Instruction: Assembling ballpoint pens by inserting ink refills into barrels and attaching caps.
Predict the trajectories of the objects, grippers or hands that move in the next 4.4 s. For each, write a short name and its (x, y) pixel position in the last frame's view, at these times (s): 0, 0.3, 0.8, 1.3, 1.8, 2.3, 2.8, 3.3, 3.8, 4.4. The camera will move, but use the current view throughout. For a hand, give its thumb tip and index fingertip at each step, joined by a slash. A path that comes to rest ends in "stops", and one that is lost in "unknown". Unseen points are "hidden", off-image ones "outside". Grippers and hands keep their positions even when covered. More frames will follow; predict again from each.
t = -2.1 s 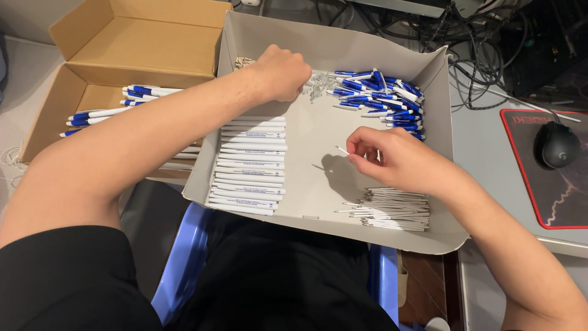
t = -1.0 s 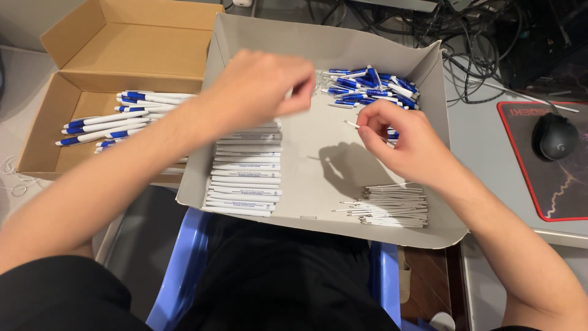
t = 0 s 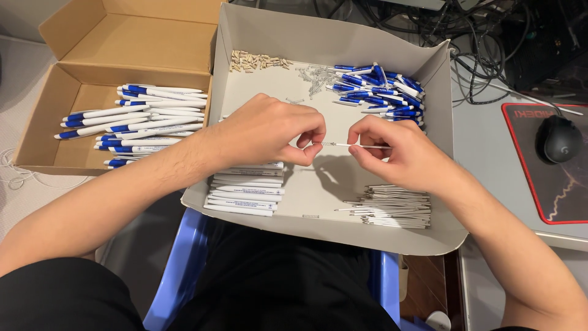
small metal spring: (324, 143) (324, 142) (325, 152) (341, 147) (345, 144) (346, 146) (345, 148) (346, 142) stops
white pen barrel: hidden hidden hidden hidden hidden hidden hidden (260, 111) (277, 93) (258, 94)
left hand: (312, 145)/(310, 143) (309, 145)/(306, 143) (321, 152)/(317, 152) (299, 95)/(298, 92) (254, 117)/(260, 115) (254, 113)/(262, 111) (254, 117)/(259, 117) (259, 110)/(266, 105) (279, 92)/(278, 98) (266, 97)/(249, 104)
right hand: (358, 148)/(352, 145) (360, 147)/(354, 144) (351, 151)/(341, 148) (355, 150)/(351, 146) (361, 150)/(355, 141) (363, 150)/(358, 146) (363, 149)/(357, 147) (362, 144)/(357, 141) (360, 142)/(368, 145) (359, 143)/(365, 145)

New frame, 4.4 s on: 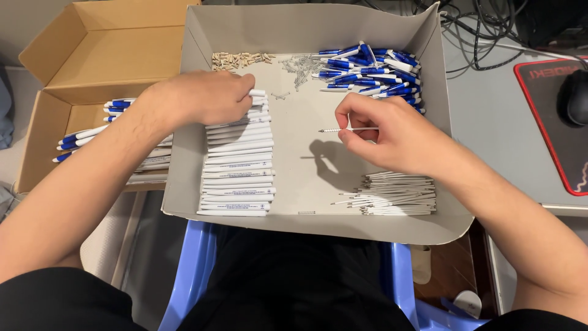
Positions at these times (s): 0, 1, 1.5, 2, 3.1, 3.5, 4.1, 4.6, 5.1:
white pen barrel: (235, 94) (282, 132) (286, 135) (294, 139) (268, 101) (272, 105) (272, 99) (254, 74) (233, 19)
blue pen cap with white clip: hidden hidden hidden hidden (353, 95) (353, 95) (353, 95) (346, 95) (339, 94)
left hand: (244, 95)/(229, 105) (292, 134)/(292, 133) (295, 136)/(291, 138) (302, 144)/(300, 141) (278, 103)/(298, 78) (280, 104)/(298, 75) (276, 101)/(293, 76) (253, 81)/(263, 76) (232, 37)/(231, 32)
right hand: (343, 133)/(349, 135) (348, 132)/(344, 128) (348, 133)/(345, 128) (343, 138)/(332, 133) (352, 164)/(347, 172) (355, 167)/(349, 171) (382, 112)/(379, 115) (368, 91)/(367, 91) (358, 88)/(358, 86)

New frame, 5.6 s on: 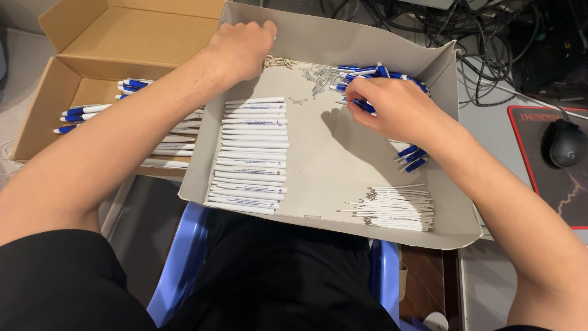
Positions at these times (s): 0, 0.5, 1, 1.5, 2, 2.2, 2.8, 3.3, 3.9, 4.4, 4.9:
white pen barrel: (274, 22) (275, 22) (276, 22) (330, 115) (322, 101) (323, 104) (318, 94) (319, 97) (322, 100) (320, 104) (309, 107)
blue pen cap with white clip: (364, 106) (363, 108) (377, 92) (372, 129) (353, 139) (350, 142) (358, 115) (348, 132) (347, 135) (355, 126) (367, 121)
left hand: (242, 57)/(256, 46) (243, 64)/(261, 57) (278, 54)/(274, 35) (327, 140)/(332, 126) (329, 131)/(325, 116) (335, 131)/(327, 118) (333, 121)/(318, 104) (336, 124)/(320, 105) (348, 134)/(326, 114) (339, 123)/(321, 117) (319, 113)/(318, 116)
right hand: (355, 106)/(355, 101) (352, 108)/(353, 104) (359, 100)/(369, 91) (364, 140)/(361, 124) (355, 147)/(347, 141) (351, 150)/(345, 146) (361, 122)/(351, 115) (348, 142)/(344, 123) (346, 145)/(344, 127) (354, 135)/(354, 122) (359, 128)/(362, 121)

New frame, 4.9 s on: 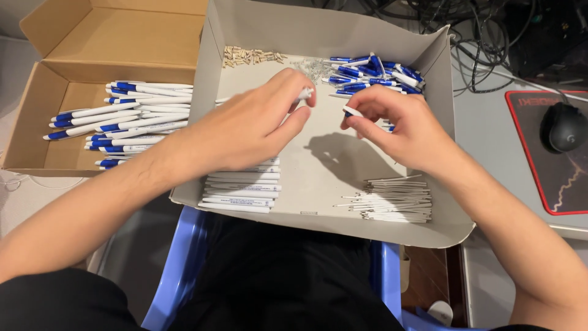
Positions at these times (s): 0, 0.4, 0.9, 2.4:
white pen barrel: (296, 101) (288, 126) (291, 132) (293, 139)
blue pen cap with white clip: (353, 113) (351, 119) (339, 132) (340, 138)
left hand: (306, 107)/(306, 110) (304, 130)/(313, 126) (310, 132)/(315, 132) (313, 142)/(314, 138)
right hand: (350, 121)/(352, 114) (350, 125)/(338, 119) (340, 137)/(331, 127) (339, 142)/(326, 137)

